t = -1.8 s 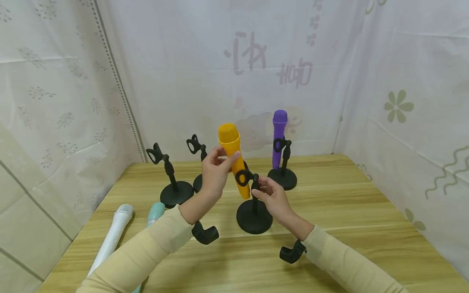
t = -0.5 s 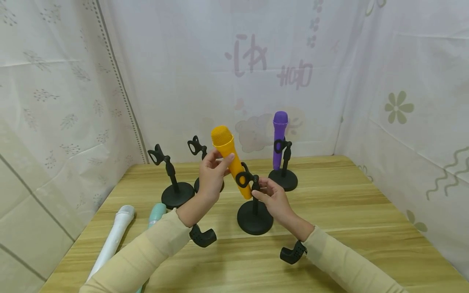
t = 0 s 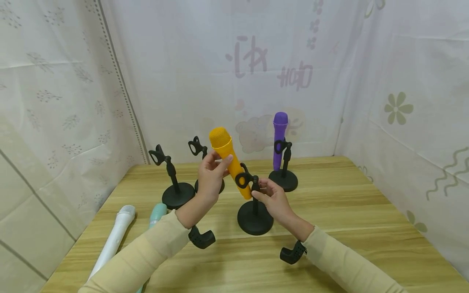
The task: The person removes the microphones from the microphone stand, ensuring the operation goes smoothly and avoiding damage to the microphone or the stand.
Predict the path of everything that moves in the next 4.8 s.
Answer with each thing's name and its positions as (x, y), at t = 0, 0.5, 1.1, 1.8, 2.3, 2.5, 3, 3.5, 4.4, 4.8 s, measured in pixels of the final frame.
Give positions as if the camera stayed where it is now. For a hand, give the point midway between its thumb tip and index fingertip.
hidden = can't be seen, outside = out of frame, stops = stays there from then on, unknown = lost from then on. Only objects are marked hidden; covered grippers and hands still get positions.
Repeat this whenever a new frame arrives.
orange microphone: (233, 164) (232, 165) (231, 165) (216, 171) (210, 183) (209, 191) (199, 215) (191, 228) (182, 245) (180, 247)
black microphone stand: (256, 203) (255, 202) (255, 202) (255, 201) (255, 201) (254, 200) (252, 192) (248, 182) (244, 168) (243, 164)
left hand: (223, 153) (222, 154) (221, 156) (204, 158) (201, 167) (200, 174) (197, 195) (191, 208) (182, 225) (179, 227)
right hand: (248, 188) (248, 188) (248, 188) (249, 188) (249, 187) (248, 186) (247, 180) (244, 170) (239, 154) (237, 150)

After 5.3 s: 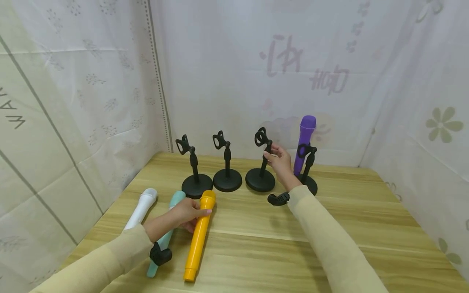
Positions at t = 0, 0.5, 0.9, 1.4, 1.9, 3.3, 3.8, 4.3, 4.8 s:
left hand: (199, 216) (199, 211) (199, 213) (198, 213) (198, 213) (195, 209) (197, 195) (209, 184) (227, 180)
right hand: (261, 149) (260, 149) (259, 150) (257, 150) (255, 151) (258, 150) (263, 153) (271, 157) (279, 159)

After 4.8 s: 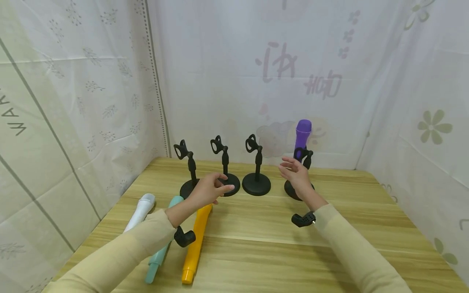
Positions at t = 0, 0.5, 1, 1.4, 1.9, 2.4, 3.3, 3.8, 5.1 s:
purple microphone: (300, 148) (300, 148) (300, 148) (300, 148) (300, 148) (300, 148) (299, 149) (299, 149) (291, 155)
black microphone stand: (305, 171) (305, 171) (305, 171) (305, 171) (305, 171) (305, 171) (304, 173) (303, 173) (298, 180)
left hand: (225, 184) (245, 175) (259, 168) (272, 160) (283, 149) (291, 142) (295, 138) (295, 138) (287, 143)
right hand: (276, 163) (284, 167) (300, 171) (306, 169) (309, 166) (306, 162) (302, 160) (302, 160) (295, 166)

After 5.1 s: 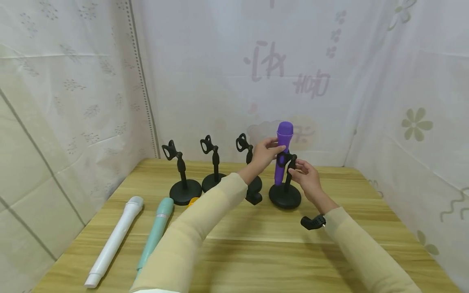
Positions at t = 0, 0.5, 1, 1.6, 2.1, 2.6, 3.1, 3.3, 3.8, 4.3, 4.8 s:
purple microphone: (282, 154) (276, 158) (268, 166) (261, 176) (259, 182) (258, 185) stops
black microphone stand: (289, 178) (284, 184) (276, 193) (270, 205) (269, 210) (268, 213) stops
left hand: (278, 141) (272, 146) (263, 154) (256, 165) (254, 172) (253, 175) stops
right hand: (286, 164) (281, 170) (273, 180) (268, 191) (266, 196) (265, 200) stops

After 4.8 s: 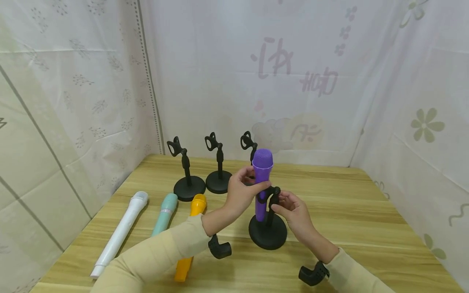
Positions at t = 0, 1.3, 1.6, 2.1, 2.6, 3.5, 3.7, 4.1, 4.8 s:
purple microphone: (262, 185) (262, 179) (261, 177) (262, 173) (262, 167) (260, 159) (258, 158) (257, 155) (251, 148)
left hand: (259, 177) (258, 168) (258, 165) (259, 160) (259, 154) (255, 145) (254, 144) (252, 139) (243, 130)

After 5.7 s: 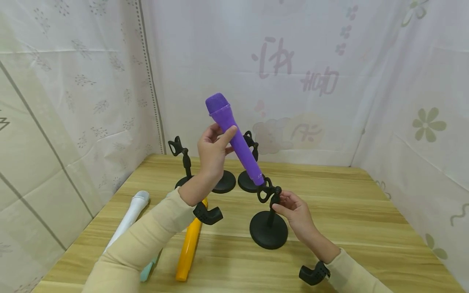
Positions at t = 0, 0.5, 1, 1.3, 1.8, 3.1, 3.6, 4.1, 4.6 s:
purple microphone: (237, 141) (233, 149) (232, 162) (232, 169) (231, 184) (233, 217) (234, 225) (234, 229) (232, 234)
black microphone stand: (272, 213) (271, 213) (271, 212) (272, 209) (276, 201) (285, 181) (289, 172) (292, 169) (293, 167)
left hand: (225, 125) (223, 131) (222, 143) (223, 151) (224, 165) (230, 197) (233, 204) (232, 208) (231, 214)
right hand: (269, 201) (269, 201) (268, 199) (270, 196) (274, 189) (284, 165) (288, 157) (290, 153) (291, 152)

